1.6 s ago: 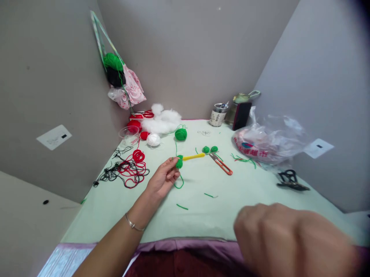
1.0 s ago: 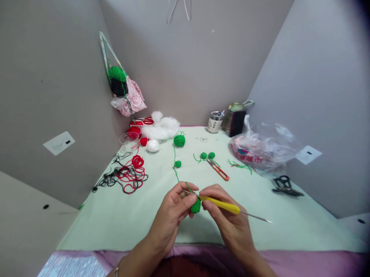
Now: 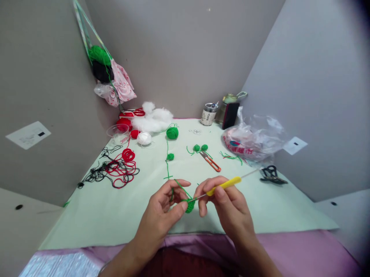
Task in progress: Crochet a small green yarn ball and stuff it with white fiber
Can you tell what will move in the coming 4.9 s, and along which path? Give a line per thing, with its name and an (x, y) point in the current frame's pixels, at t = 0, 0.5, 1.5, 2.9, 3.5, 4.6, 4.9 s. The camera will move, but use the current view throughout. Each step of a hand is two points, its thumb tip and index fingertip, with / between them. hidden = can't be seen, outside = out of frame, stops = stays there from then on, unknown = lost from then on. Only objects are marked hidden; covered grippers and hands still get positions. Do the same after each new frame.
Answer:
small green crochet piece: (190, 205) (186, 194) (181, 194) (185, 199) (185, 197) (195, 204) (191, 202)
yellow-handled crochet hook: (225, 185) (217, 238) (232, 198) (222, 233) (214, 225) (229, 198) (231, 190)
left hand: (189, 201)/(189, 187) (193, 197)/(181, 176) (186, 191)/(190, 180) (192, 198)/(185, 177) (193, 195)/(190, 177) (193, 197)/(193, 177) (192, 198)/(190, 179)
right hand: (215, 186)/(204, 192) (197, 210)/(185, 202) (209, 194)/(199, 191) (198, 210)/(188, 205) (197, 204)/(187, 198) (208, 196)/(200, 197) (215, 190)/(206, 195)

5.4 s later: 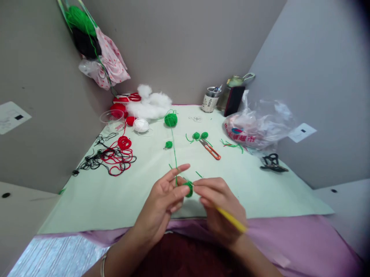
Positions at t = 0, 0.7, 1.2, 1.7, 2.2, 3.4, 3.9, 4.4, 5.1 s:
yellow-handled crochet hook: (230, 219) (236, 183) (231, 185) (239, 184) (229, 175) (229, 192) (231, 180) (229, 174) (241, 196)
left hand: (192, 184)/(188, 165) (191, 186)/(187, 168) (191, 183)/(188, 166) (190, 181)/(191, 169) (191, 188)/(191, 171) (194, 186)/(191, 167) (192, 184)/(193, 171) stops
right hand: (205, 194)/(192, 189) (212, 181)/(201, 184) (208, 182)/(199, 184) (210, 181)/(201, 182) (213, 174)/(203, 180) (204, 185)/(195, 185) (210, 178)/(201, 181) (214, 175)/(204, 182) (212, 187)/(201, 187)

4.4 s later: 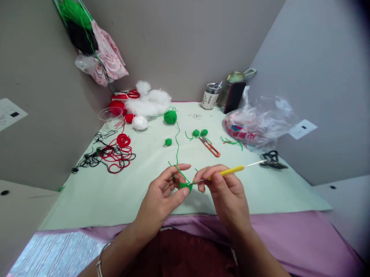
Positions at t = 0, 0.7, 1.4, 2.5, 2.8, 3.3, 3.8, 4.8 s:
yellow-handled crochet hook: (229, 172) (241, 194) (232, 179) (241, 192) (229, 191) (226, 183) (233, 181) (220, 214)
left hand: (190, 187)/(189, 167) (188, 181)/(191, 167) (191, 181)/(194, 168) (191, 179)/(191, 163) (196, 183)/(193, 164) (194, 182)/(194, 166) (189, 183)/(190, 169) (192, 181)/(194, 169)
right hand: (213, 173)/(203, 179) (212, 185)/(200, 184) (210, 177)/(200, 180) (212, 184)/(201, 183) (199, 185)/(191, 182) (206, 177)/(199, 180) (211, 179)/(200, 182) (201, 189)/(191, 185)

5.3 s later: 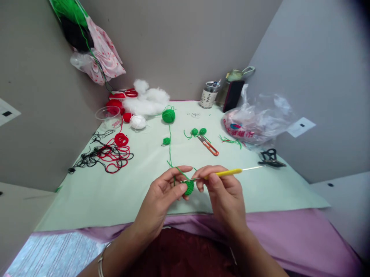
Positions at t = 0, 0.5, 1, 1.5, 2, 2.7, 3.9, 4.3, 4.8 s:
small green crochet piece: (188, 188) (184, 184) (189, 186) (183, 182) (178, 186) (176, 182) (179, 193) (182, 188) (187, 186)
yellow-handled crochet hook: (227, 173) (217, 212) (233, 183) (239, 175) (214, 165) (214, 214) (220, 168) (221, 183) (214, 185)
left hand: (190, 182)/(191, 170) (189, 182)/(185, 166) (191, 181)/(191, 164) (188, 178)/(190, 163) (179, 181)/(180, 164) (178, 180)/(173, 160) (182, 188)/(189, 168) (184, 181)/(182, 165) (187, 176)/(180, 156)
right hand: (209, 174)/(199, 177) (197, 192)/(186, 188) (208, 179)/(199, 183) (213, 174)/(202, 177) (203, 165)/(192, 174) (190, 192)/(178, 187) (208, 169)/(198, 178) (195, 181)/(183, 182) (195, 175)/(186, 176)

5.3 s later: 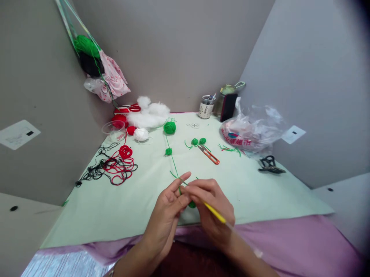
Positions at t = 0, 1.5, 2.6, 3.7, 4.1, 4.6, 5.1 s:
small green crochet piece: (191, 202) (189, 197) (185, 193) (194, 200) (192, 201) (187, 196) (189, 197)
yellow-handled crochet hook: (214, 212) (233, 182) (237, 197) (228, 178) (230, 180) (226, 236) (226, 195)
left hand: (194, 191)/(189, 172) (194, 197)/(192, 178) (189, 190)/(187, 172) (193, 196)/(196, 181) (195, 200)/(195, 183) (191, 198)/(191, 183) (195, 195)/(193, 178)
right hand: (195, 195)/(185, 188) (219, 185)/(208, 189) (211, 192)/(202, 193) (216, 179)/(206, 185) (216, 183)/(205, 190) (200, 208)/(189, 204) (207, 191)/(197, 192)

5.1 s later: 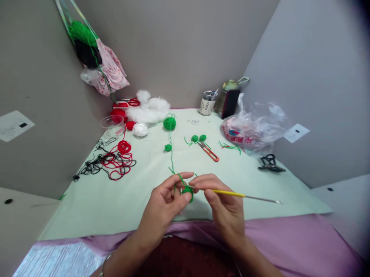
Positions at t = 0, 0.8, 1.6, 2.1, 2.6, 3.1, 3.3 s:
yellow-handled crochet hook: (226, 193) (231, 185) (219, 230) (234, 185) (236, 199) (243, 202) (228, 197)
left hand: (194, 192)/(193, 174) (194, 196)/(194, 175) (190, 194)/(185, 170) (193, 195)/(192, 175) (191, 195)/(186, 170) (191, 191)/(191, 173) (196, 195)/(194, 174)
right hand: (207, 189)/(196, 190) (209, 185)/(200, 187) (198, 202)/(187, 195) (214, 184)/(205, 188) (209, 195)/(199, 200) (211, 194)/(201, 194) (200, 191)/(192, 192)

